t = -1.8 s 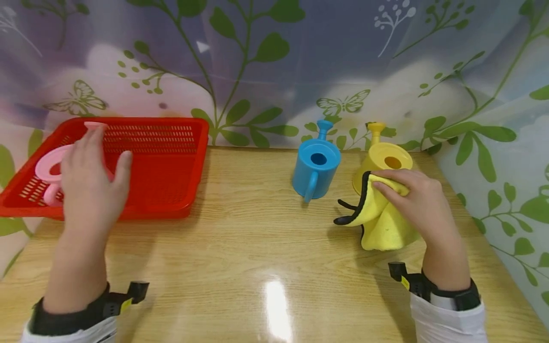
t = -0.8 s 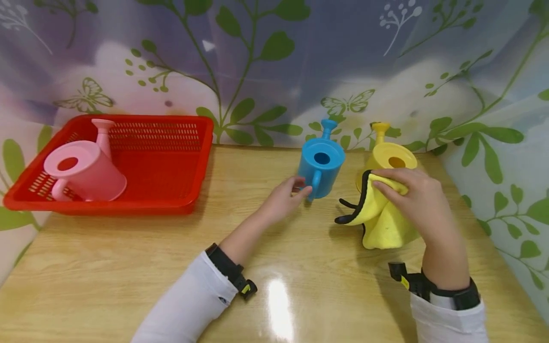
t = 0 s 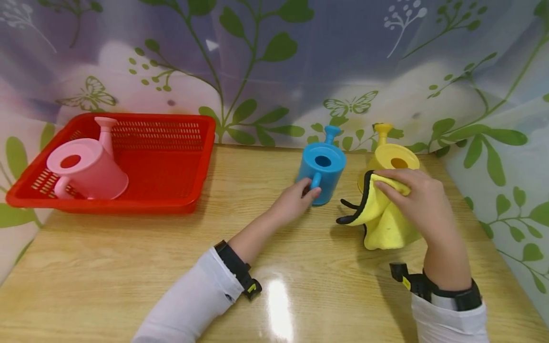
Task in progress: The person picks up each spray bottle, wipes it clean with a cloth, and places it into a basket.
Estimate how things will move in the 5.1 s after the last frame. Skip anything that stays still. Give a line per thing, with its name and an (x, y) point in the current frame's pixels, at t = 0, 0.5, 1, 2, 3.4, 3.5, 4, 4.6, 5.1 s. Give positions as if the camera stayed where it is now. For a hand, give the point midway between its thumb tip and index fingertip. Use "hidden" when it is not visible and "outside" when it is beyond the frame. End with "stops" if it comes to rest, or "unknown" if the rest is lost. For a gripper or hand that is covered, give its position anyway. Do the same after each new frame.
blue watering can: (322, 173) (315, 187) (314, 196) (302, 205) (289, 186) (290, 185) (284, 186) (286, 193) (286, 191)
yellow cloth with black trim: (383, 213) (378, 213) (354, 215) (329, 233) (315, 255) (313, 253) (316, 230) (322, 207) (320, 213)
left hand: (316, 189) (301, 183) (300, 187) (298, 195) (264, 179) stops
right hand: (372, 180) (366, 180) (345, 182) (311, 192) (285, 228) (287, 224) (293, 192) (301, 162) (300, 172)

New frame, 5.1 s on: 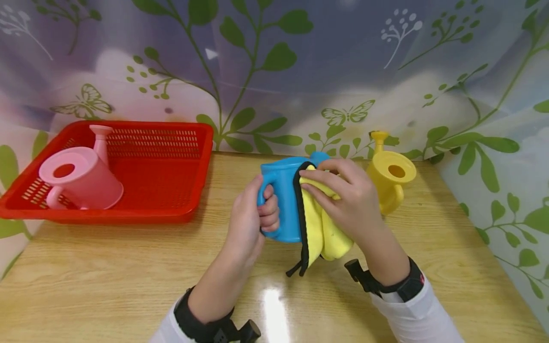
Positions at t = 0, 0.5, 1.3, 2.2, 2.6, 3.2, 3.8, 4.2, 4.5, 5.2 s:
blue watering can: (288, 199) (285, 192) (280, 185) (282, 188) (284, 193) (288, 195) (283, 189) (277, 185) (273, 182) (271, 180)
yellow cloth with black trim: (322, 221) (318, 237) (316, 250) (319, 233) (322, 217) (327, 207) (326, 215) (323, 224) (320, 230) (322, 242)
left hand: (266, 187) (258, 184) (247, 180) (251, 183) (255, 186) (257, 187) (249, 184) (242, 183) (236, 182) (231, 179)
right hand: (301, 180) (298, 200) (300, 222) (304, 196) (306, 174) (309, 156) (308, 167) (306, 181) (307, 191) (312, 207)

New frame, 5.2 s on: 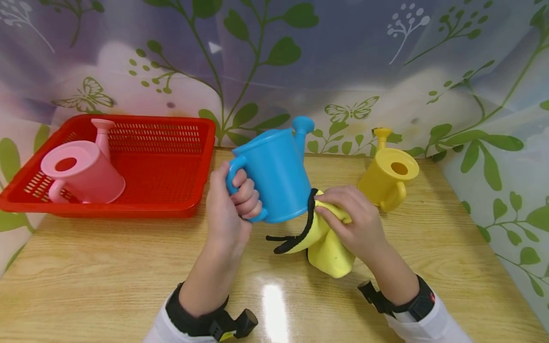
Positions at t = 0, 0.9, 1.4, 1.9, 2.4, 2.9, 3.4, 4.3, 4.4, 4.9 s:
blue watering can: (274, 176) (279, 180) (283, 183) (287, 185) (288, 186) (285, 183) (282, 182) (274, 176) stops
yellow cloth with black trim: (325, 239) (327, 221) (329, 207) (331, 196) (334, 199) (331, 208) (329, 212) (321, 228) (321, 229) (323, 239)
left hand: (235, 175) (243, 179) (248, 180) (250, 181) (249, 180) (245, 180) (242, 179) (230, 176) stops
right hand: (315, 204) (314, 178) (313, 158) (313, 143) (316, 145) (317, 153) (315, 159) (312, 180) (312, 182) (314, 193)

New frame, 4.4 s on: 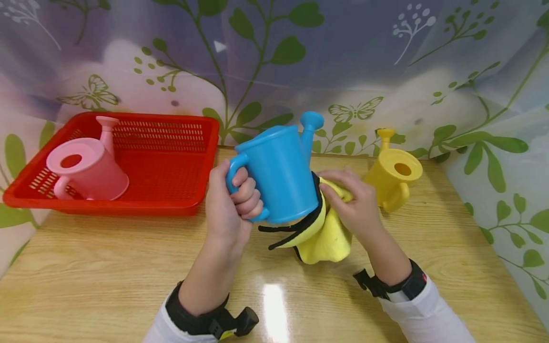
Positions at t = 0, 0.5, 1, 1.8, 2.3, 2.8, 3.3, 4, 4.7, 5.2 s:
blue watering can: (279, 174) (277, 173) (289, 180) (295, 186) (296, 187) (297, 187) (293, 184) (287, 179) (287, 173) (276, 168)
yellow cloth with black trim: (324, 229) (327, 238) (332, 232) (339, 205) (346, 188) (342, 197) (339, 207) (339, 218) (365, 212) (372, 211)
left hand: (234, 175) (232, 173) (243, 176) (252, 180) unknown
right hand: (316, 181) (318, 192) (322, 183) (325, 159) (340, 147) (331, 154) (325, 163) (321, 181) (349, 179) (359, 176)

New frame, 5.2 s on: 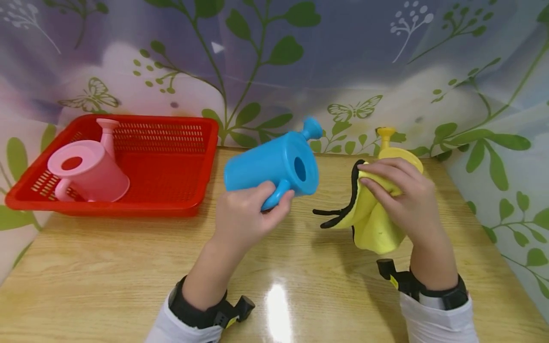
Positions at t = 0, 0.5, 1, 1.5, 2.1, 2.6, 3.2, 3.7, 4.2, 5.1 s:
blue watering can: (273, 168) (283, 184) (289, 192) (286, 193) (281, 191) (273, 189) (263, 202) (262, 201) (277, 194) (289, 197)
yellow cloth with black trim: (371, 211) (370, 211) (356, 229) (347, 235) (340, 234) (340, 226) (328, 214) (328, 214) (341, 219) (362, 222)
left hand: (276, 202) (290, 218) (295, 227) (296, 228) (298, 226) (300, 228) (309, 237) (306, 238) (301, 234) (297, 232)
right hand: (357, 175) (358, 177) (337, 196) (315, 206) (300, 199) (287, 196) (270, 192) (267, 189) (288, 195) (324, 198)

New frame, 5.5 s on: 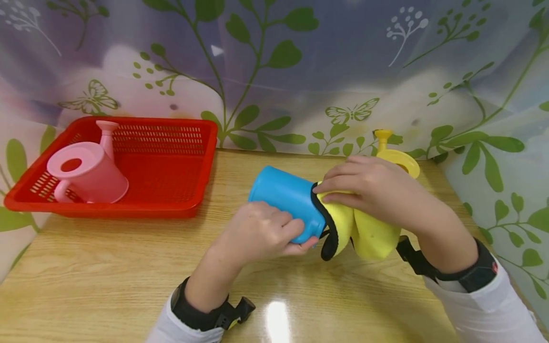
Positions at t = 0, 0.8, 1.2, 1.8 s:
blue watering can: (290, 198) (280, 203) (281, 209) (283, 207)
yellow cloth with black trim: (357, 221) (332, 211) (326, 210) (330, 211)
left hand: (298, 235) (304, 240) (310, 246) (310, 245)
right hand: (320, 197) (283, 189) (272, 186) (276, 184)

